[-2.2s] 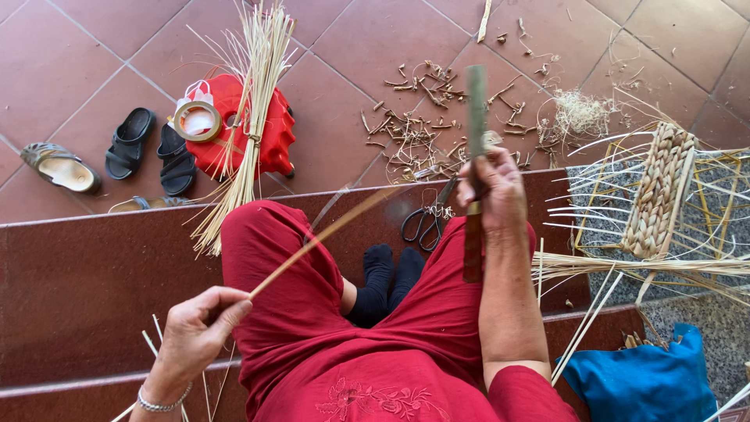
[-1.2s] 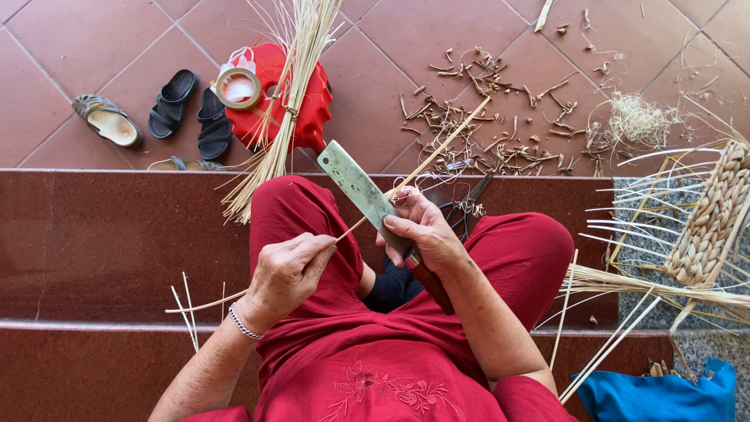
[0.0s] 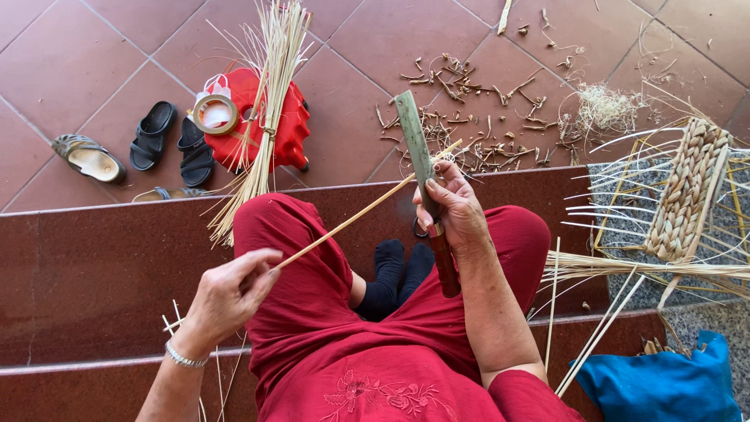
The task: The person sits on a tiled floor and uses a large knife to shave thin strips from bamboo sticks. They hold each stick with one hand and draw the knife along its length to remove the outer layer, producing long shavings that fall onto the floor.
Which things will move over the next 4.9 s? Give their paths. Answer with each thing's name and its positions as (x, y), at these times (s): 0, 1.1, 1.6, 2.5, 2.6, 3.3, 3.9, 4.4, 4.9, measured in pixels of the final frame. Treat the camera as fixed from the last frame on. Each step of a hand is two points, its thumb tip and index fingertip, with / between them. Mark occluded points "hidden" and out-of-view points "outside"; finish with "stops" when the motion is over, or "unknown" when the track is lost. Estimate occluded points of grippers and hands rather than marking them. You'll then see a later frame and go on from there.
large knife with wooden handle: (428, 193) (390, 216) (442, 191) (435, 209) (434, 213) (417, 216) (394, 227) (389, 238) (391, 241)
long thin bamboo strip: (314, 244) (325, 231) (304, 239) (223, 251) (212, 246) (236, 232) (207, 252) (224, 242) (235, 234)
left hand: (278, 274)/(279, 258) (342, 234)/(341, 221) (328, 233)/(328, 221) (306, 216)/(303, 206) (304, 216)/(304, 207) (310, 213)/(308, 208) (363, 205)/(363, 198) (355, 213)/(354, 210) (356, 215)/(356, 211)
right hand: (431, 182)/(431, 166) (394, 208)/(391, 194) (451, 173)/(449, 160) (455, 175)/(415, 173) (450, 174)/(414, 187) (425, 185)/(399, 207) (411, 195)/(374, 206) (406, 211)/(368, 204) (410, 216)/(364, 206)

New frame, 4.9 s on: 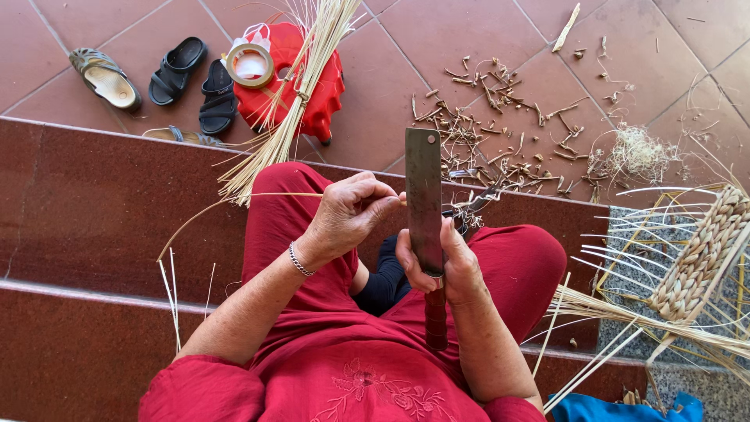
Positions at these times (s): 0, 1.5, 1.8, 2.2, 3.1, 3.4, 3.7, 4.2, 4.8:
long thin bamboo strip: (270, 195) (278, 199) (284, 195) (280, 200) (276, 188) (285, 187) (279, 201) (285, 206) (278, 206)
left hand: (397, 203)/(397, 199) (407, 203)/(403, 202) (408, 202)/(404, 202) (416, 202)/(407, 203) (414, 203)/(405, 202) (413, 203)/(405, 201) stops

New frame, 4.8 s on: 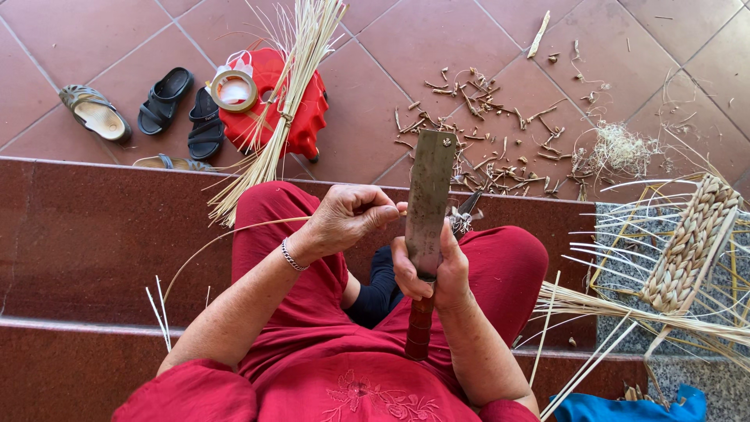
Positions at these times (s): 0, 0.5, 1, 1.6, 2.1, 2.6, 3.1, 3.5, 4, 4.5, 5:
long thin bamboo strip: (267, 222) (266, 217) (265, 217) (270, 206) (272, 211) (272, 208) (271, 204) (285, 213) (224, 207) (281, 216) (236, 220)
left hand: (394, 212)/(393, 215) (393, 213)/(395, 212) (394, 212)/(396, 212) (398, 211)/(393, 209) (398, 209)/(395, 208) (398, 211)/(392, 209) (398, 216)/(394, 211) (383, 215)/(383, 211) (387, 214)/(385, 211) (400, 213)/(392, 202) (415, 231)/(384, 209)
right hand: (451, 217)/(401, 203) (449, 220)/(400, 206) (451, 221)/(401, 224) (453, 221)/(401, 205) (455, 226)/(402, 205) (453, 226)/(401, 223) (447, 221)/(395, 231) (459, 224)/(404, 205) (451, 217)/(399, 213) (457, 214)/(406, 210) (452, 209)/(410, 235)

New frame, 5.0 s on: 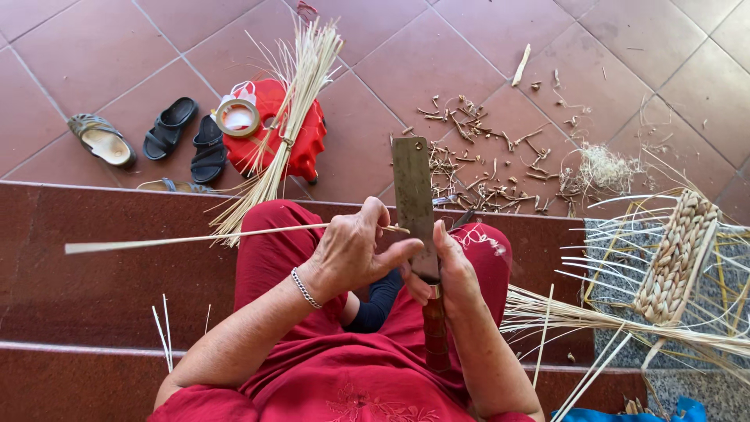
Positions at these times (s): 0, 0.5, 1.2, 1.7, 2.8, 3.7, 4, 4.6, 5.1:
large knife with wooden handle: (423, 250) (413, 244) (443, 276) (380, 357) (491, 276) (443, 160) (441, 151) (404, 234) (411, 197)
long thin bamboo strip: (240, 234) (253, 229) (266, 273) (218, 343) (264, 266) (322, 237) (327, 227) (364, 233) (366, 217)
left hand: (411, 242)/(381, 222) (378, 239)/(373, 237) (345, 276)/(343, 272) (317, 398)/(320, 398) (365, 382)/(356, 362) (341, 281)/(341, 269) (326, 251)/(332, 248) (359, 239)/(357, 233) (362, 222)/(359, 219)
right hand: (446, 221)/(406, 246) (437, 212)/(396, 230) (477, 238)/(413, 262) (455, 420)/(424, 398) (461, 322)/(439, 317) (434, 154)/(427, 157) (432, 137)/(428, 142) (398, 244)/(383, 225) (404, 183)/(395, 179)

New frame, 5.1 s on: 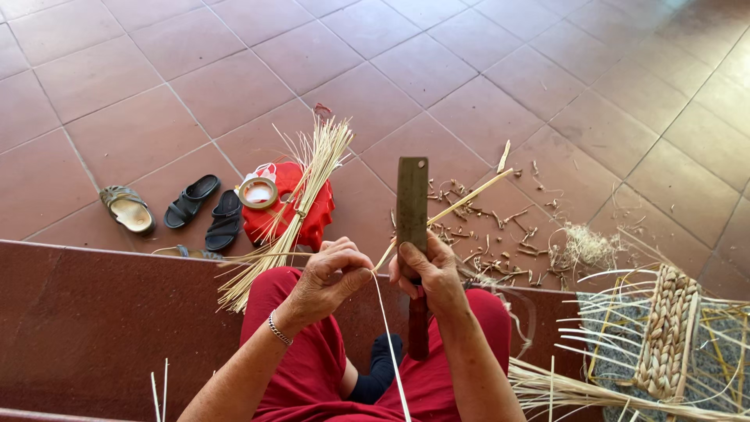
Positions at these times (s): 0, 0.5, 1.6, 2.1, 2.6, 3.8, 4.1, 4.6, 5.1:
large knife with wooden handle: (412, 254) (413, 244) (400, 259) (394, 262) (407, 260) (393, 267) (396, 267) stops
long thin bamboo strip: (374, 271) (367, 261) (375, 251) (367, 259) (366, 258) (373, 261) (379, 259) (369, 276) (363, 274)
left hand: (370, 275)/(367, 272) (365, 267)/(364, 266) (369, 258)/(370, 255) (361, 256)/(365, 262) (358, 259)/(365, 263) (375, 264)/(373, 262) (373, 267)/(372, 268) (370, 276)/(367, 270) (363, 277)/(364, 274)
right hand: (407, 242)/(399, 239) (406, 226)/(400, 227) (394, 241)/(388, 242) (383, 241)/(379, 243) (396, 233)/(393, 236) (381, 247)/(378, 249) (382, 245)/(380, 248) (384, 249)/(381, 250) (387, 240)/(381, 241)

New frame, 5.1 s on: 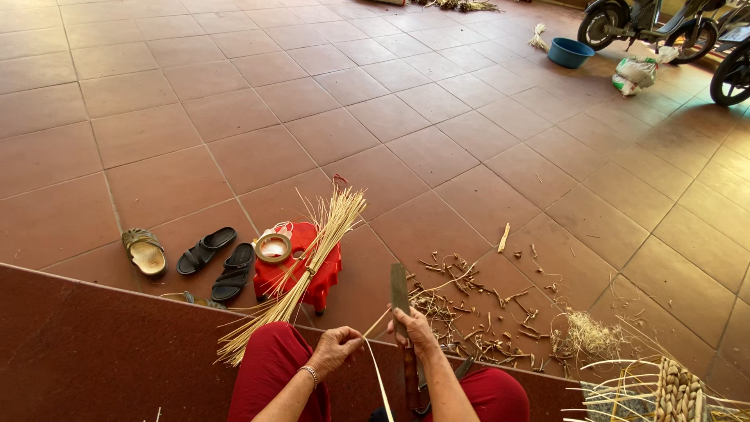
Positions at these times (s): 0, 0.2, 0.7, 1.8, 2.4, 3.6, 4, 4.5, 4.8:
large knife with wooden handle: (404, 335) (394, 341) (389, 347) (392, 343) (390, 340) (400, 357) (380, 358) (383, 353) (400, 340)
long thin bamboo strip: (364, 338) (365, 333) (370, 339) (373, 344) (369, 315) (342, 311) (398, 299) (383, 310) (379, 315)
left hand: (364, 341)/(365, 338) (363, 334)/(364, 337) (372, 346)/(371, 345) (373, 351)/(368, 350) (366, 339)/(367, 342) (337, 317)/(345, 319) (344, 337)/(350, 338) (330, 351)/(339, 357) (310, 364)/(319, 371)
right hand: (392, 304)/(386, 305) (380, 317)/(373, 317) (372, 331)/(368, 327) (373, 321)/(369, 314) (378, 322)/(373, 318) (394, 332)/(383, 319) (375, 343)/(360, 316) (384, 339)/(369, 314) (401, 327)/(389, 303)

